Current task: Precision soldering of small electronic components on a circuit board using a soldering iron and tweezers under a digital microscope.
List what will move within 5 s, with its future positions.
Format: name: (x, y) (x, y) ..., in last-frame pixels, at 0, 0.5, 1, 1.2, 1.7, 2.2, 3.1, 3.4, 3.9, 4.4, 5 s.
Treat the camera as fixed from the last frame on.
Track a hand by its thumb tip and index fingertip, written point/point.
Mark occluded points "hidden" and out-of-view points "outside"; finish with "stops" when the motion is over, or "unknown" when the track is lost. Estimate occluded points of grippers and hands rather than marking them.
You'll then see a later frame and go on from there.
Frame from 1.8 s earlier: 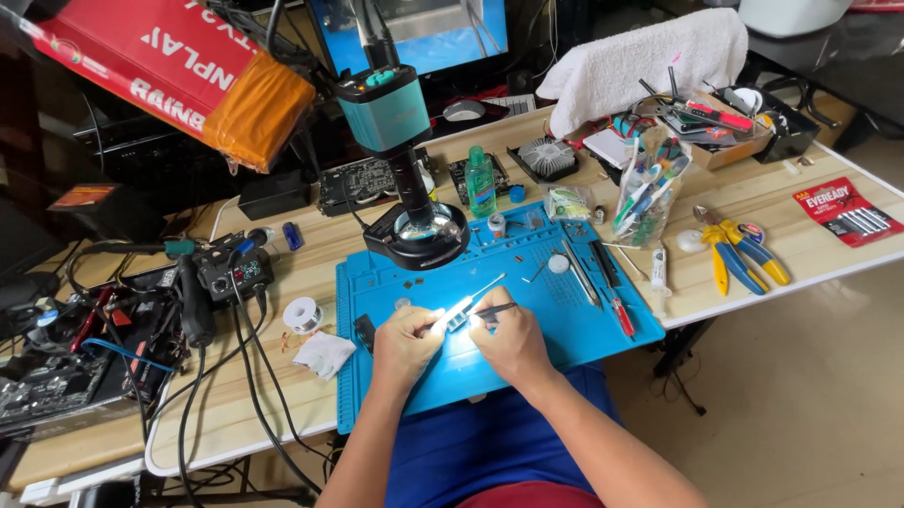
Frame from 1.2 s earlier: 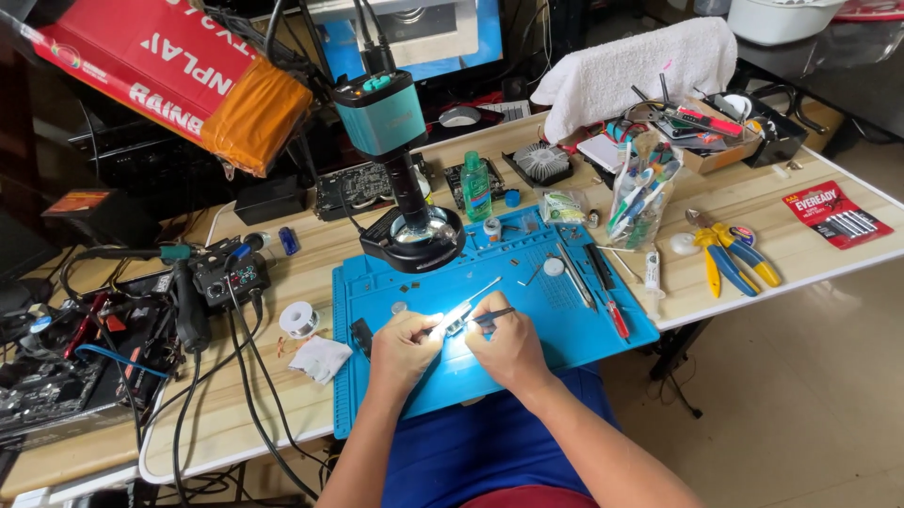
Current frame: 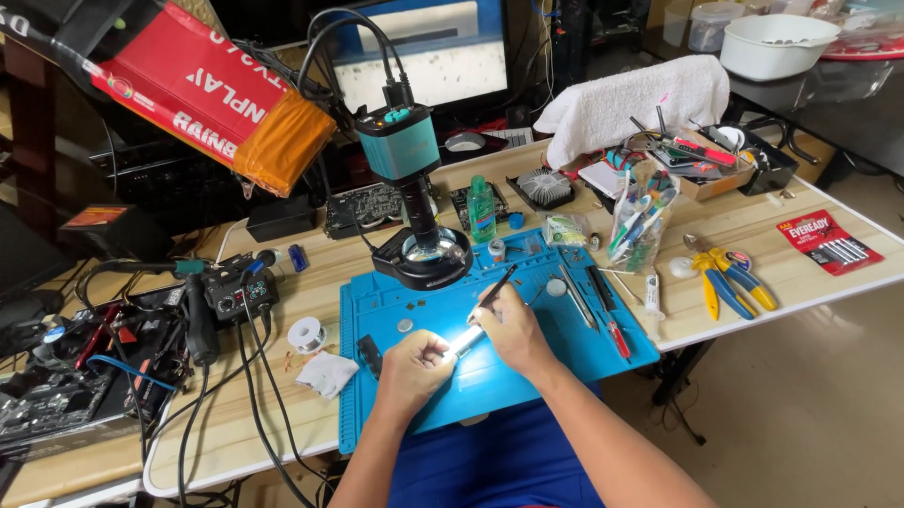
black tweezers: (492, 294) (482, 297) (479, 294) (477, 295) (476, 297) stops
right hand: (478, 310)/(479, 306) (475, 320)/(470, 314) (470, 320)/(466, 314) (470, 321)/(466, 314) (467, 324)/(468, 320) stops

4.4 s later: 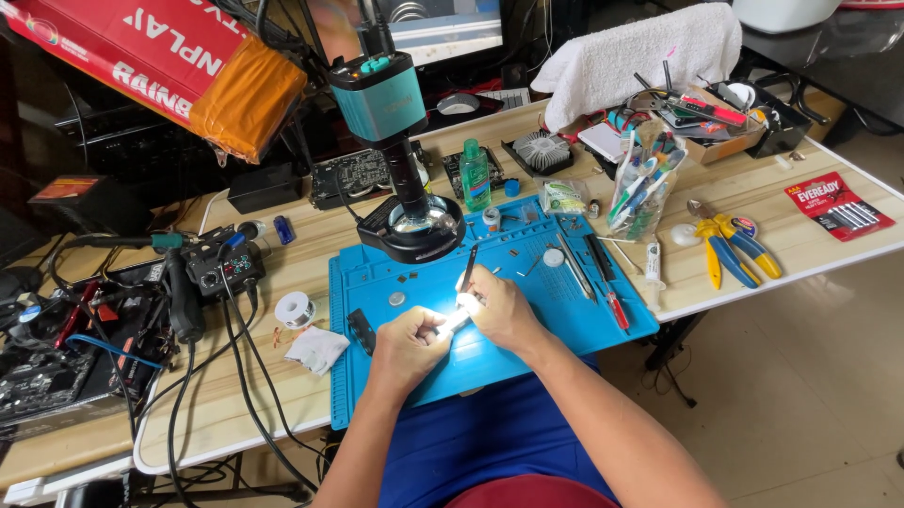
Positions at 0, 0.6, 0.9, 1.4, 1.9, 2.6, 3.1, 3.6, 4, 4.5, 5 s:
black tweezers: (468, 272) (467, 272) (467, 272) (485, 264) (488, 266) (488, 270) (486, 270) (484, 271) (495, 250) (502, 261) (503, 270)
left hand: (450, 332)/(443, 324) (450, 332)/(443, 324) (449, 333)/(443, 324) (446, 329)/(440, 319) (438, 327)/(436, 315) (438, 327)/(436, 316) (437, 323)/(436, 317) (437, 324)/(435, 318) (429, 313)/(434, 314) (431, 314)/(427, 335) (402, 302)/(412, 297)
right hand: (463, 298)/(464, 294) (463, 298)/(463, 295) (463, 298)/(463, 294) (471, 284)/(472, 275) (473, 284)/(474, 274) (474, 290)/(475, 281) (474, 290)/(476, 281) (470, 290)/(472, 279) (504, 271)/(503, 263) (480, 324)/(469, 309) (465, 312)/(469, 312)

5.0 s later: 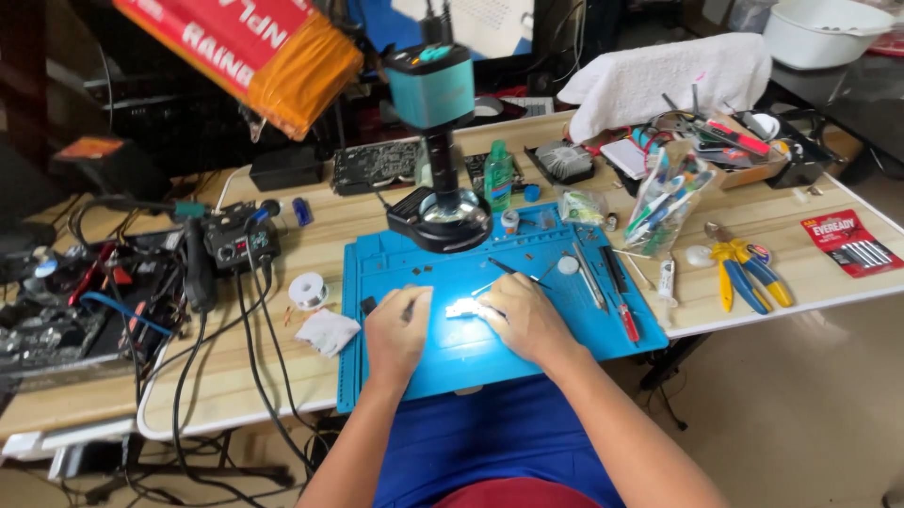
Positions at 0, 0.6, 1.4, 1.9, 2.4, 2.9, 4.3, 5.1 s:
left hand: (422, 294)/(432, 290) (460, 203)/(416, 171) (464, 200)/(439, 184) stops

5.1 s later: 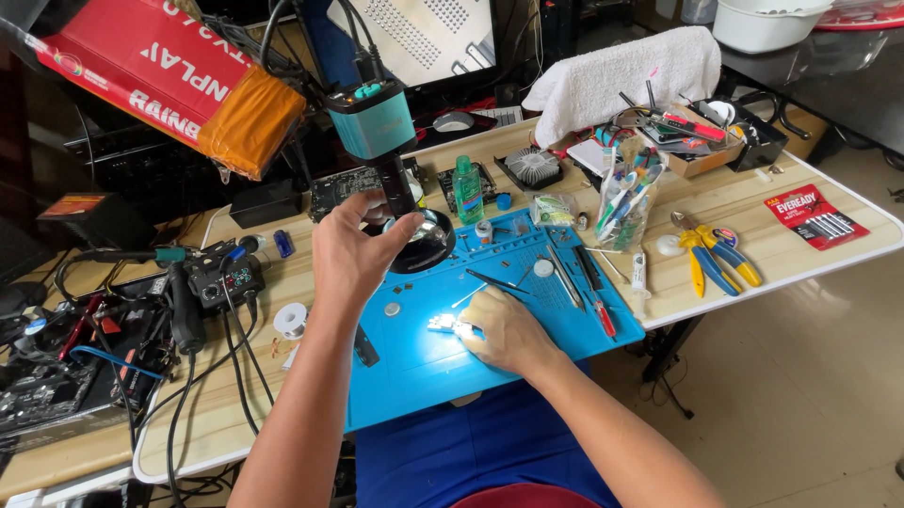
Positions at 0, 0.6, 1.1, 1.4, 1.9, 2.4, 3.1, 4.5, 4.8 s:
black tweezers: (496, 282) (496, 282) (496, 282) (496, 282) (496, 282) (496, 282) (496, 282) (498, 280) (479, 311)
left hand: (414, 218)/(390, 201) (417, 220)/(394, 205) (416, 220)/(393, 204) (417, 220)/(394, 204) (397, 211)/(370, 202) (406, 326)/(413, 301) (433, 334)/(432, 324) (425, 334)/(427, 337) (425, 335)/(429, 333)
right hand: (464, 330)/(473, 332) (464, 330)/(474, 333) (464, 332)/(473, 334) (464, 332)/(473, 334) (464, 332)/(473, 334) (463, 327)/(464, 325) (452, 324)/(450, 318) (505, 290)/(503, 284) (469, 325)/(462, 305)

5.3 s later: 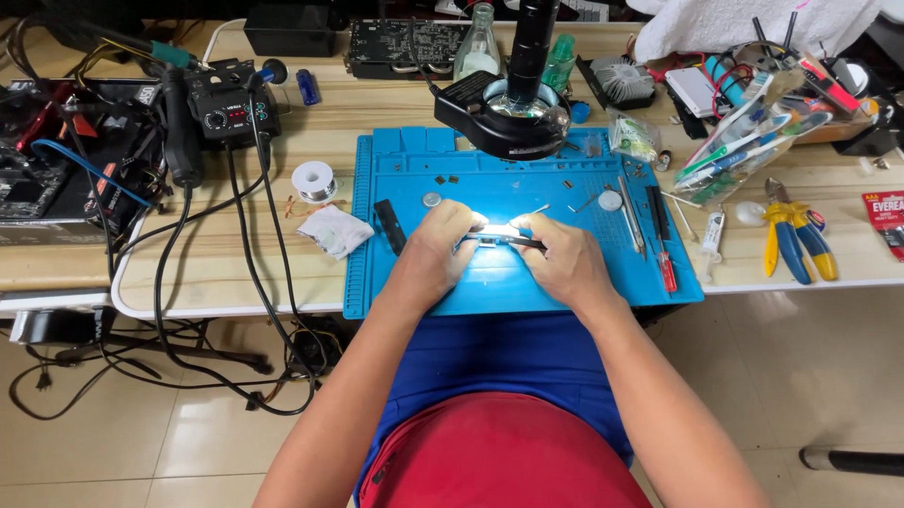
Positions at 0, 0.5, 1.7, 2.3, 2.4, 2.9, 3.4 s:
black tweezers: (520, 241) (572, 233) (546, 258) (545, 260) stops
left hand: (474, 243)/(482, 230) (484, 251)/(488, 228) (484, 253)/(495, 220) stops
right hand: (520, 244)/(518, 229) (563, 231)/(554, 231) (513, 250)/(514, 250) stops

